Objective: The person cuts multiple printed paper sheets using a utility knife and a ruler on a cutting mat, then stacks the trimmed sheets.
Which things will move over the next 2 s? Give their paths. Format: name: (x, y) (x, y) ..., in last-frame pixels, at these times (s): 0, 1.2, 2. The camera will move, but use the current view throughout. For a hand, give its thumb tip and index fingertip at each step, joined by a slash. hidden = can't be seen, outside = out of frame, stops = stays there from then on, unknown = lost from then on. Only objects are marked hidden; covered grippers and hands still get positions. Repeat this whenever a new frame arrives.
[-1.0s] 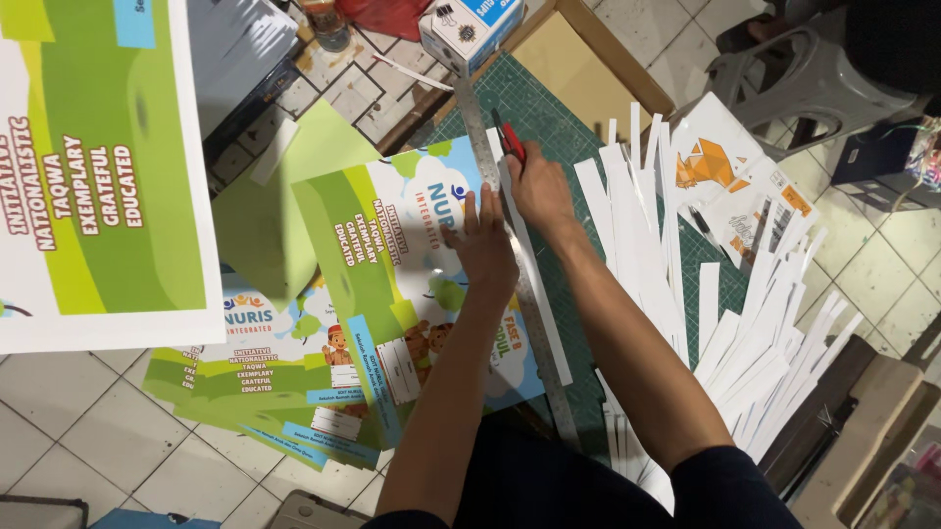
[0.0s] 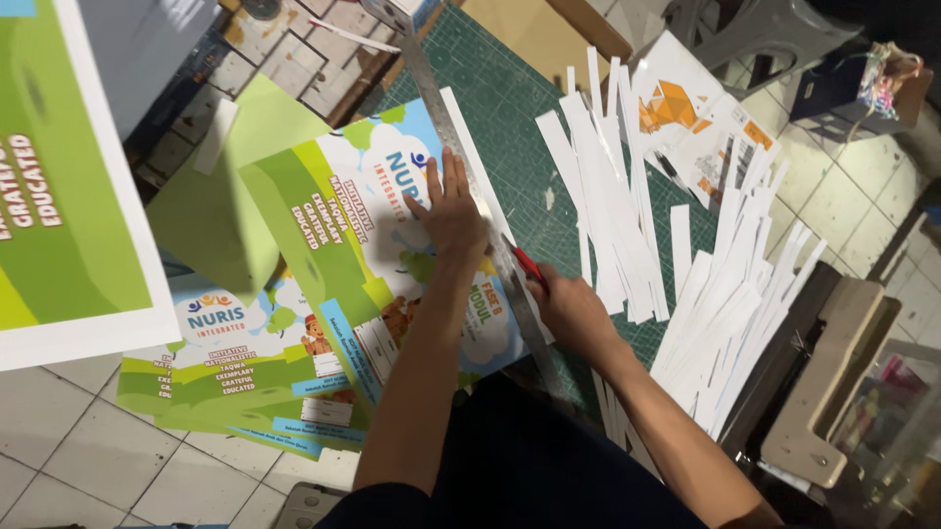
red utility knife: (526, 263) (497, 143) (498, 196)
right hand: (529, 283)/(539, 279) (492, 155)/(500, 146) (499, 210)/(503, 203)

